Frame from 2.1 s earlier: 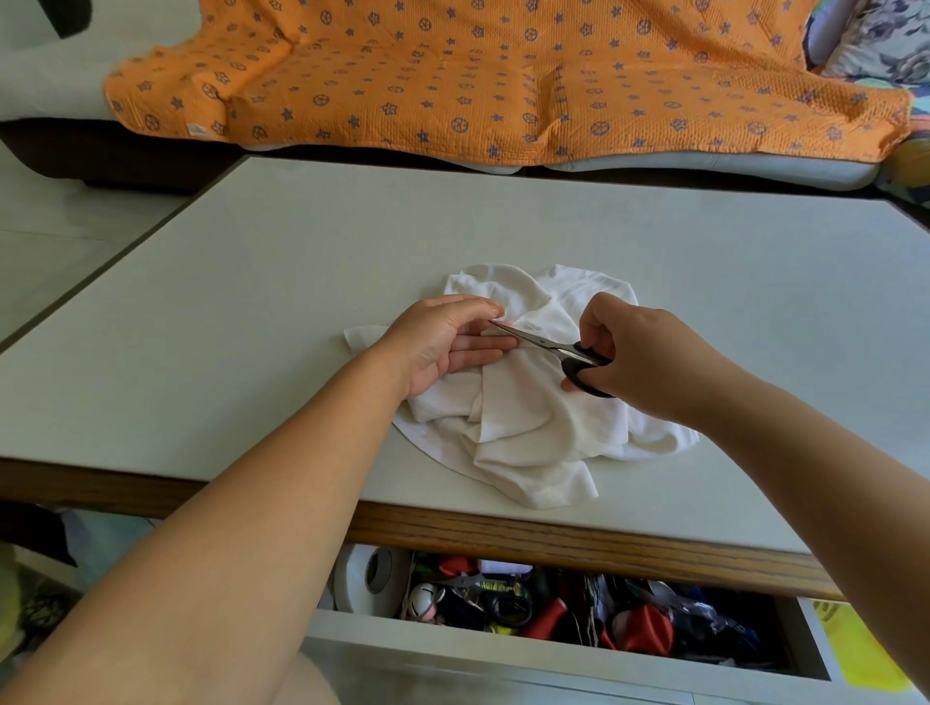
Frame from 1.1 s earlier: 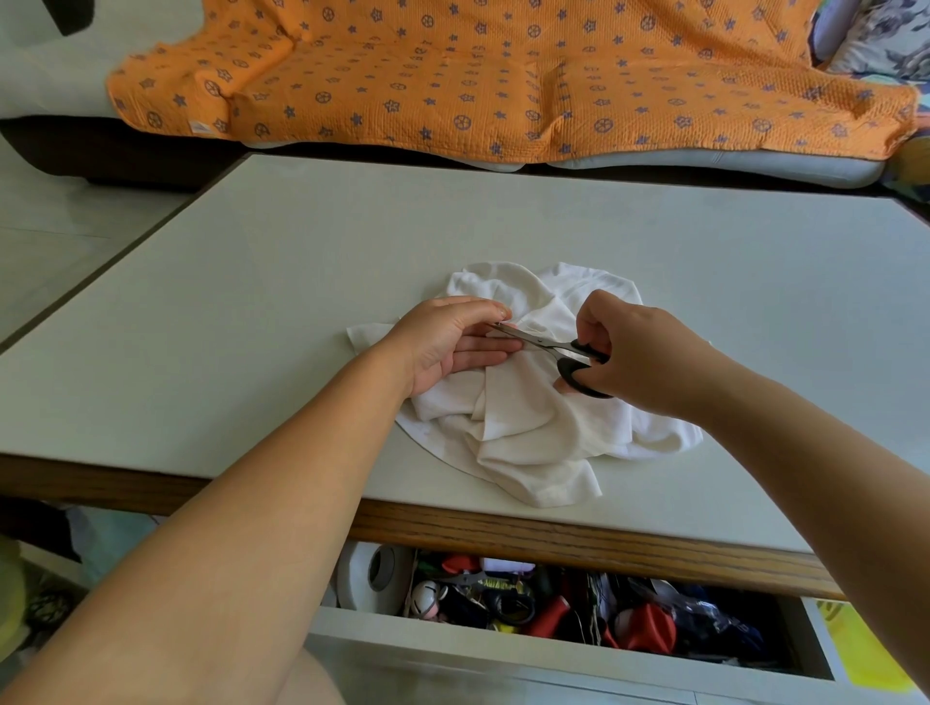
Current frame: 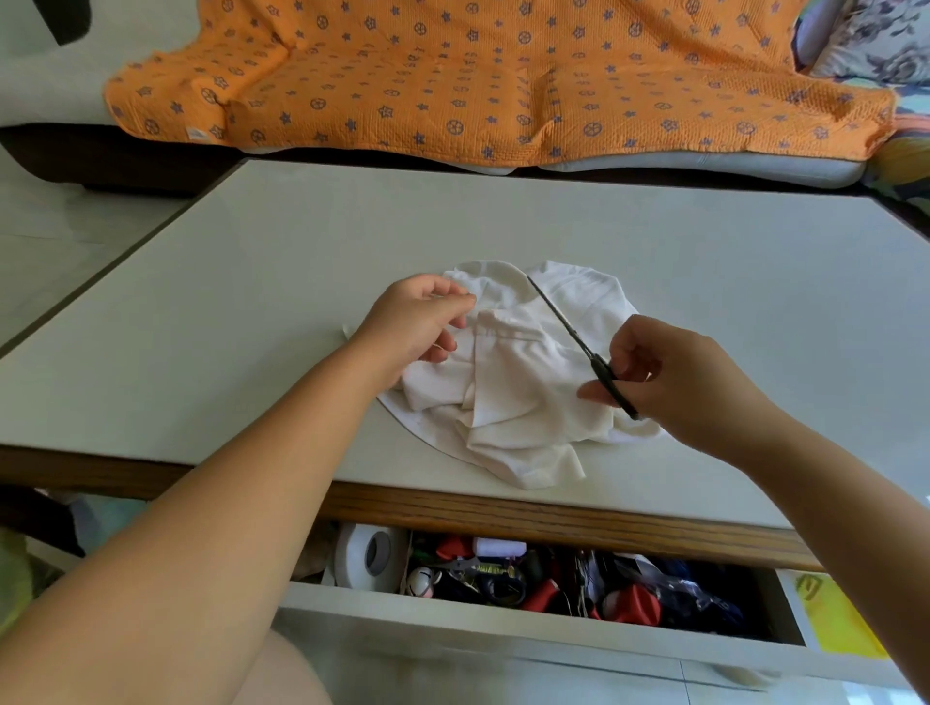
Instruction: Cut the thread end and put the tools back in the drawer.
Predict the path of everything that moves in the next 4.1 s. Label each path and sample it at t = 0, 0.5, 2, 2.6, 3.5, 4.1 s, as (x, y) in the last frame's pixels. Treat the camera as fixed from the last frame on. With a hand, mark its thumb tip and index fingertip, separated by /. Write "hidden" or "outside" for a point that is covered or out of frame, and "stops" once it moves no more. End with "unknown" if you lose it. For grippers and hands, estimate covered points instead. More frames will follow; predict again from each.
black-handled scissors: (590, 355) (546, 574) hidden (500, 602) stops
white thread spool: (500, 548) (500, 548) (470, 629) (491, 450) (443, 305) (461, 296)
left hand: (468, 299)/(464, 298) (496, 387)/(497, 394) (469, 537)/(493, 550) (496, 441)/(527, 431) (474, 311)/(475, 291) (485, 298)/(487, 305)
right hand: (581, 397)/(627, 377) (561, 640)/(543, 583) (482, 617)/(489, 613) (516, 433)/(502, 436) (576, 329)/(569, 335) (565, 321)/(557, 320)

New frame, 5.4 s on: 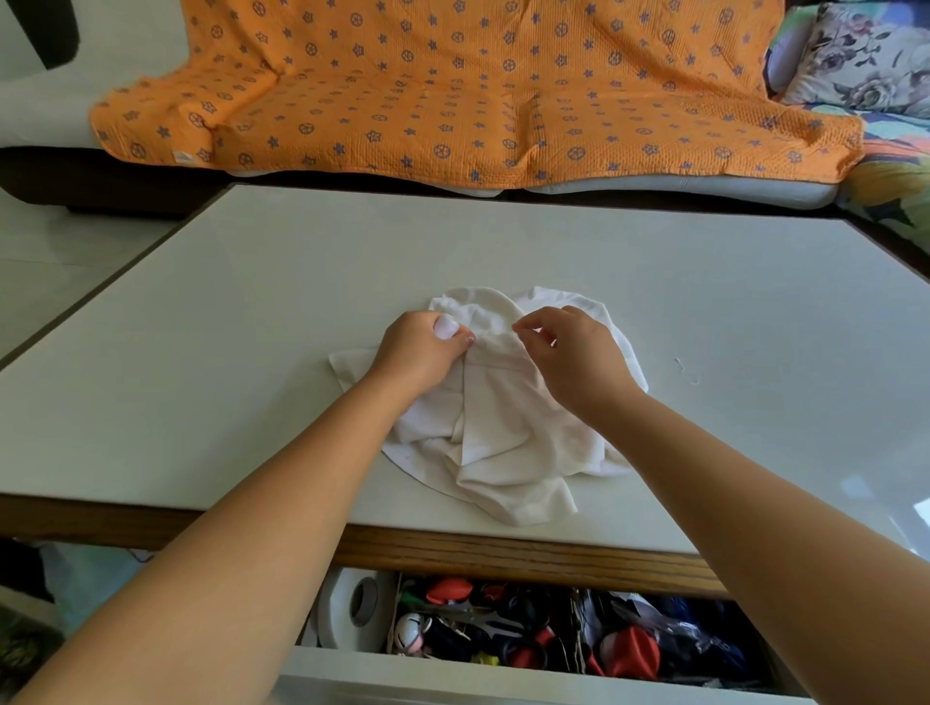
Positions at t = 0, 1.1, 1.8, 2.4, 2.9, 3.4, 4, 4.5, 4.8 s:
white thread spool: (445, 327) (466, 314) (530, 343) (519, 362) (525, 378) (526, 375) (560, 387) stops
left hand: (468, 330)/(465, 348) (509, 327)/(511, 298) (580, 351)/(581, 332) (555, 387)/(565, 396) (570, 410)/(565, 413) (575, 408)/(569, 409) (559, 404)/(580, 399) (559, 396)/(579, 384) (557, 399)/(577, 385)
right hand: (527, 322)/(517, 322) (546, 285)/(542, 293) (591, 282)/(584, 286) (658, 344)/(662, 332) (573, 416)/(566, 404) (579, 410)/(577, 406) (623, 345)/(612, 356) (633, 349)/(620, 358) (629, 355)/(615, 363)

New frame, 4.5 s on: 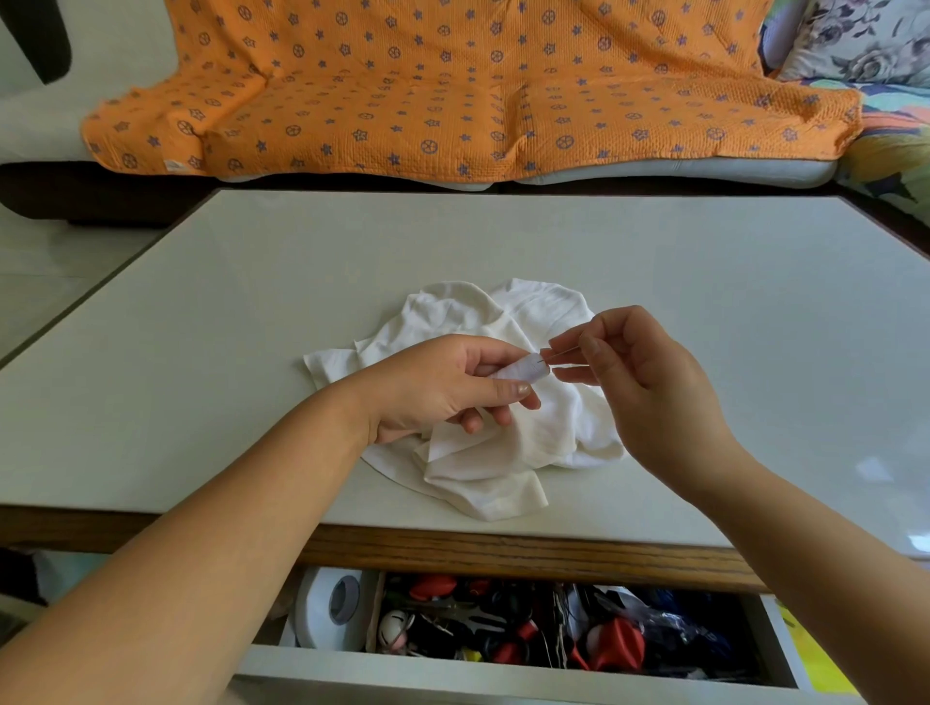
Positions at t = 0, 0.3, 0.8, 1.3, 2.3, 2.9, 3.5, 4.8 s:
white thread spool: (520, 372) (520, 374) (519, 382) (521, 390) (529, 359) (535, 410) (509, 375) (480, 627)
sewing needle: (562, 353) (560, 355) (553, 365) (553, 381) (569, 331) (575, 453) hidden hidden
left hand: (522, 388)/(544, 375) (520, 391)/(543, 376) (520, 403)/(544, 382) (528, 410)/(542, 392) (528, 343)/(532, 375) (529, 410)/(543, 395) (514, 386)/(520, 367) (438, 459)/(457, 446)
right hand: (593, 338)/(578, 346) (590, 343)/(573, 352) (570, 357)/(559, 367) (561, 370)/(551, 378) (542, 375)/(534, 402) (561, 372)/(552, 393) (533, 376)/(524, 399) (492, 613)/(481, 617)

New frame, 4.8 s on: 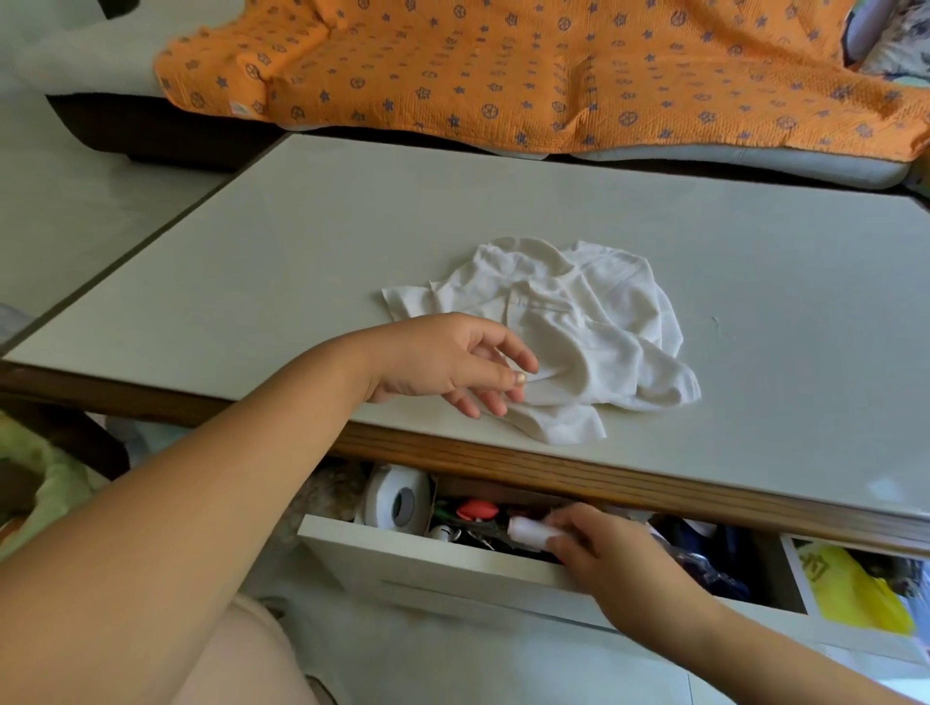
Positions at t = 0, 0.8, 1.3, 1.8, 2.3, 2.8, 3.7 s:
white thread spool: (535, 533) (506, 558) (513, 517) hidden hidden hidden hidden
white table drawer: (545, 564) (545, 564) (542, 564) (559, 531) stops
left hand: (521, 379)/(536, 372) (520, 403)/(534, 396) (548, 397)/(557, 394) (548, 389)/(558, 388) (531, 325)/(515, 308) (556, 255)/(527, 289) (543, 261)/(532, 246)
right hand: (548, 523)/(536, 526) (484, 589)/(493, 553) (524, 626)/(515, 494) (531, 519)/(543, 448) (620, 357)/(621, 340) (635, 305)/(641, 330) (650, 302)/(643, 302)

